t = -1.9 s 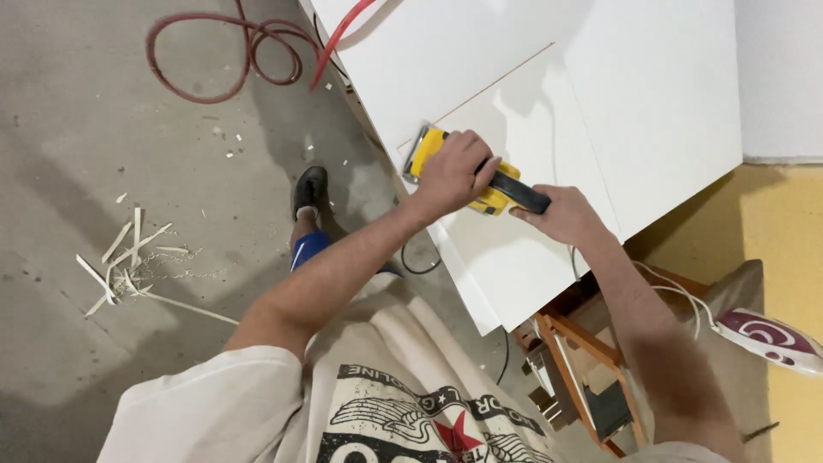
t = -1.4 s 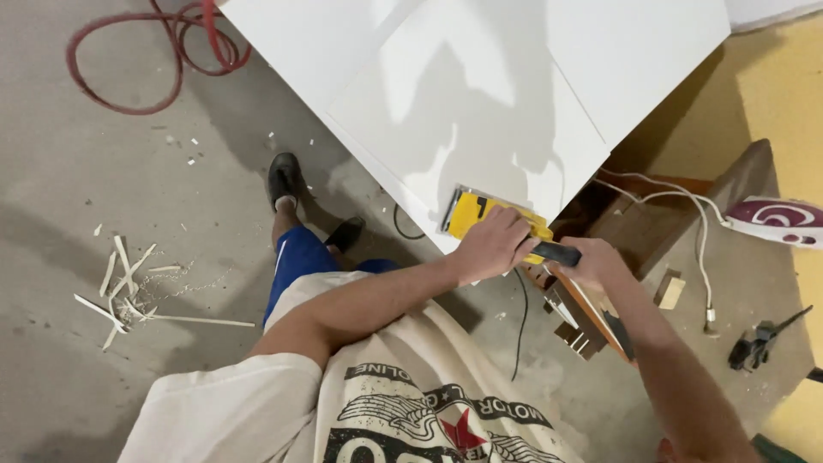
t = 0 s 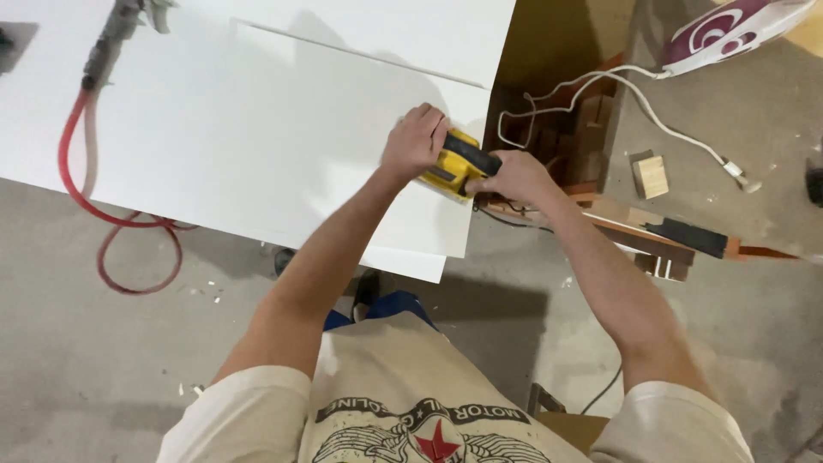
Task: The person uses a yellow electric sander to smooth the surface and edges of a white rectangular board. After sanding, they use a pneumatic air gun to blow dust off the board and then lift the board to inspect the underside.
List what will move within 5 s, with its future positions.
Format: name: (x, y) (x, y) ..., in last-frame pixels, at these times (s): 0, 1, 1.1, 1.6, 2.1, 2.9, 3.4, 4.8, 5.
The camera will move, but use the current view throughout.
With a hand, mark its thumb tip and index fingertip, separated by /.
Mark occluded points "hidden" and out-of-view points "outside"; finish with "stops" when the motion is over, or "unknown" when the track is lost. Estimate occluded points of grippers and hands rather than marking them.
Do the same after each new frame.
yellow electric sander: (451, 162) outside outside outside stops
metal air gun with red hose: (122, 26) (122, 26) (132, 19) (127, 23) (88, 30) (159, 61) (251, 58) (326, 26) (321, 71)
left hand: (449, 123)/(441, 125) (123, 69)/(90, 54) (139, 64)/(113, 54) (137, 40)/(135, 43) (117, 35)/(121, 36) (172, 71)/(169, 82) (258, 61)/(262, 61) (335, 28)/(334, 35) (333, 71)/(331, 74)
right hand: (462, 192)/(482, 170) outside outside outside (289, 267)/(297, 263) (208, 289)/(223, 290) (206, 280)/(222, 282) (307, 269)/(320, 270) (301, 260)/(314, 261)

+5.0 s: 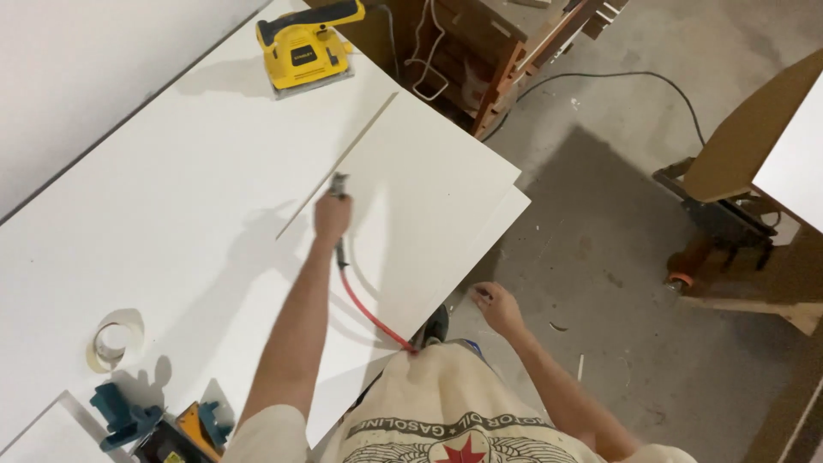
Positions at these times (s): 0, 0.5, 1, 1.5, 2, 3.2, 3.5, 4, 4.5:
metal air gun with red hose: (338, 206) (422, 183) (347, 259) (274, 199) (418, 158) (270, 301) (261, 298) (335, 235) (359, 215)
left hand: (343, 197)/(341, 201) (428, 181)/(424, 181) (358, 256)/(353, 257) (281, 192)/(278, 195) (424, 160)/(419, 157) (291, 286)/(285, 290) (275, 278)/(282, 287) (346, 223)/(350, 241) (370, 205)/(361, 218)
right hand: (471, 295)/(475, 288) (485, 316)/(491, 310) (484, 309)/(489, 303) (472, 309)/(476, 298) (490, 320)/(495, 313) (432, 358)/(439, 346) (422, 310)/(423, 302) (373, 162)/(381, 129) (395, 106)/(418, 83)

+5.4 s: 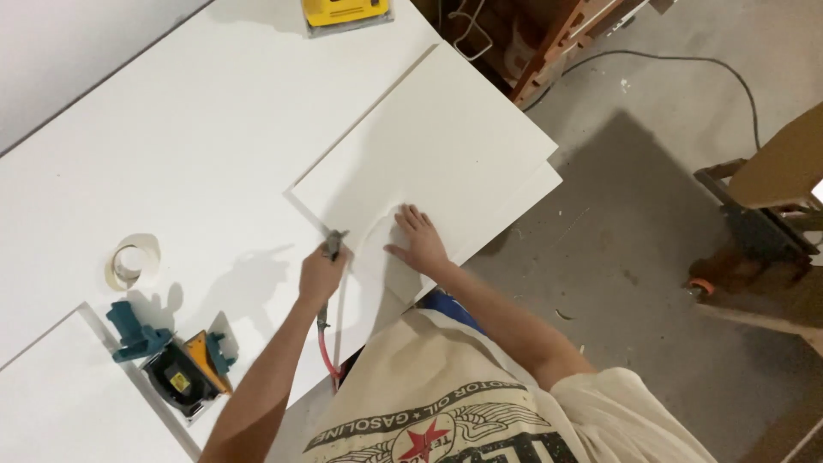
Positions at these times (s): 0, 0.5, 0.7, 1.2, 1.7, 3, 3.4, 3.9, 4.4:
white rectangular board: (424, 171) (424, 171) (424, 171) (425, 171) (441, 151) (358, 60) (422, 124) (430, 189) (421, 188)
metal air gun with red hose: (329, 262) (238, 283) (238, 287) (247, 288) stops
left hand: (344, 246)/(336, 250) (243, 272)/(232, 277) (247, 283)/(222, 286) (404, 307)/(393, 297) (364, 292)/(370, 302) (333, 196)/(366, 174) (347, 17)/(337, 63) (401, 94)/(382, 119) (394, 101)/(370, 120)
right hand: (385, 248)/(394, 215) (430, 288)/(432, 290) (436, 293)/(444, 279) (568, 132)/(572, 124) (602, 85)/(587, 92) outside (545, 134)/(516, 151) (526, 198)/(503, 229) (498, 197)/(500, 230)

